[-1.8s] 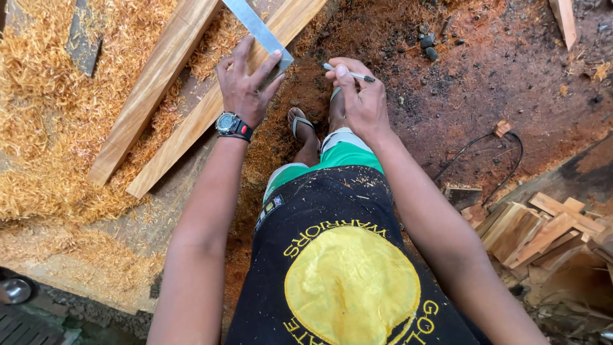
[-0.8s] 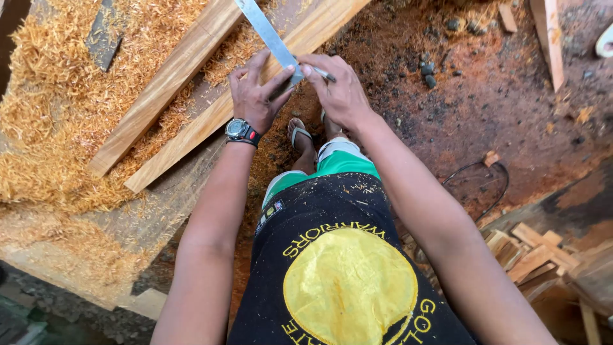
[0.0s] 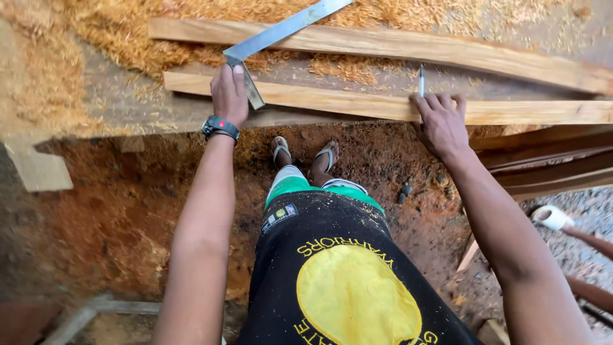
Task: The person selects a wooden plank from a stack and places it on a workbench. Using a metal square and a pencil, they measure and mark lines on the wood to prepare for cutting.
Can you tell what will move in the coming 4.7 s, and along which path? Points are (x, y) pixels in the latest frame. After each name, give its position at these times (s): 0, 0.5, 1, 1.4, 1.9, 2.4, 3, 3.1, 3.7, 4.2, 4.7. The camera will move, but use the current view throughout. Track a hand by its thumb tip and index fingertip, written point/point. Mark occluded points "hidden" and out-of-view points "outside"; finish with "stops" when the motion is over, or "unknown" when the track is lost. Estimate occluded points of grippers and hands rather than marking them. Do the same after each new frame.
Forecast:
metal try square: (266, 38) (219, 83) (239, 85) (229, 86) (231, 92) (231, 93) (231, 94) (232, 94) (232, 94) (230, 93) (209, 95)
marking pen: (421, 84) (413, 103) (249, 77) (204, 84) (191, 86) (185, 84) (191, 82) (192, 84) (191, 85) (190, 87) (166, 87)
light wooden plank: (383, 106) (354, 84) stops
left hand: (238, 67)/(243, 73) (237, 125)/(244, 127) (250, 115)/(267, 119) (239, 115)/(254, 110) (238, 115)/(250, 109) (236, 115)/(251, 110) (237, 115)/(251, 110) (238, 115)/(251, 110) (239, 115)/(253, 111) (235, 116)/(250, 110) (215, 117)/(229, 110)
right hand: (416, 123)/(412, 96) (397, 117)/(397, 103) (236, 82)/(241, 83) (190, 86)/(205, 97) (177, 91)/(193, 101) (173, 94)/(183, 97) (183, 96)/(197, 96) (184, 97)/(198, 97) (184, 96)/(195, 94) (179, 91)/(193, 90) (154, 94)/(171, 98)

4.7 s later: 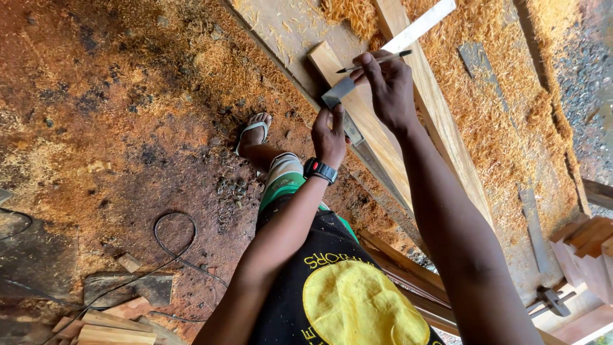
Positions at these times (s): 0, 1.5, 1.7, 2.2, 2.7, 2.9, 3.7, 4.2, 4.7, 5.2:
metal try square: (351, 82) (341, 69) (342, 69) (345, 66) (342, 66) (339, 65) (338, 65) (338, 67) (343, 62) (337, 59)
marking pen: (374, 61) (358, 46) (358, 46) (363, 37) (360, 37) (358, 36) (355, 35) (353, 36) (358, 29) (354, 26)
left hand: (340, 107)/(341, 105) (333, 93)/(335, 95) (334, 93)/(335, 96) (334, 92)/(336, 92) (332, 91)/(334, 96) (329, 89)/(332, 96) (329, 88)/(332, 94) (330, 89)/(333, 98) (330, 88)/(333, 95) (328, 81)/(331, 88)
right hand: (363, 55)/(353, 65) (342, 42)/(338, 57) (341, 43)/(338, 59) (347, 37)/(347, 51) (344, 34)/(341, 49) (340, 33)/(335, 50) (336, 32)/(333, 51) (335, 33)/(334, 55) (341, 27)/(338, 41) (335, 24)/(334, 40)

